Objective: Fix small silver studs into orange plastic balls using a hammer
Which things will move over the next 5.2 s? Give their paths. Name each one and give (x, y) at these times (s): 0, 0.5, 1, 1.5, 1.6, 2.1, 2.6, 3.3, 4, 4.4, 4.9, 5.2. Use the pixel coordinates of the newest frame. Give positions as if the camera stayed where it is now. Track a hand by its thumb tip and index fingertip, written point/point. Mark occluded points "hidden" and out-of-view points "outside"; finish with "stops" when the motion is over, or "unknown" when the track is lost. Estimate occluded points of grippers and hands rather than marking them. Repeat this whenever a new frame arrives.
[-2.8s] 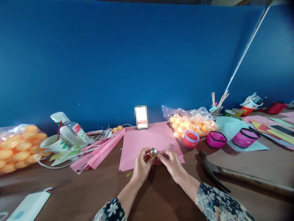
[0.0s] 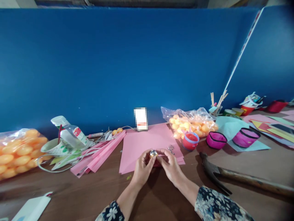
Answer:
right hand: (158, 155)/(156, 151) (162, 153)/(160, 147) (173, 153)/(173, 151) (175, 150)/(174, 150) (174, 149)/(173, 150) (164, 155)/(161, 156) (162, 157)/(159, 159) (160, 155)/(159, 157) (159, 156)/(158, 158) stops

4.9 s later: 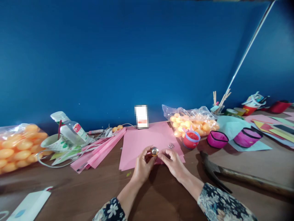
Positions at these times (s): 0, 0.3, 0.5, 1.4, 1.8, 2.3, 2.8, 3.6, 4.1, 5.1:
right hand: (159, 153)/(159, 157) (160, 153)/(158, 157) (160, 153)/(158, 157) (159, 154)/(158, 157) (159, 154)/(159, 157) (159, 154)/(159, 158) (160, 154)/(163, 154) (157, 158)/(156, 150) stops

